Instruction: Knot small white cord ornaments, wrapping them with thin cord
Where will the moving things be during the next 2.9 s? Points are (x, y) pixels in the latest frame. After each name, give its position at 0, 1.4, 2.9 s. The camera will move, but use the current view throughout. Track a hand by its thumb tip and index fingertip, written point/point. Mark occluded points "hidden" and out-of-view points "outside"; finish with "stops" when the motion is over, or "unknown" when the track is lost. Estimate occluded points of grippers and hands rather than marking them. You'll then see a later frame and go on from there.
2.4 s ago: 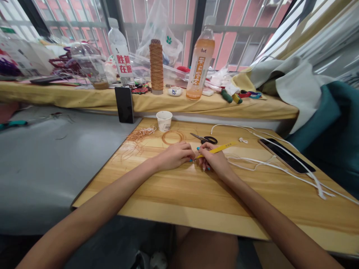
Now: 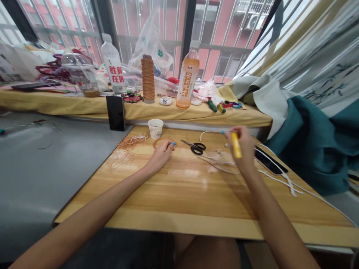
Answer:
yellow craft knife: (236, 145) (161, 170) (161, 170)
long white cord: (238, 169) (222, 161) (219, 159)
left hand: (173, 144)/(175, 147) (181, 150)/(183, 152) (122, 112)/(110, 111)
right hand: (226, 135)/(228, 135) (174, 163)/(173, 162) (175, 158)/(172, 160)

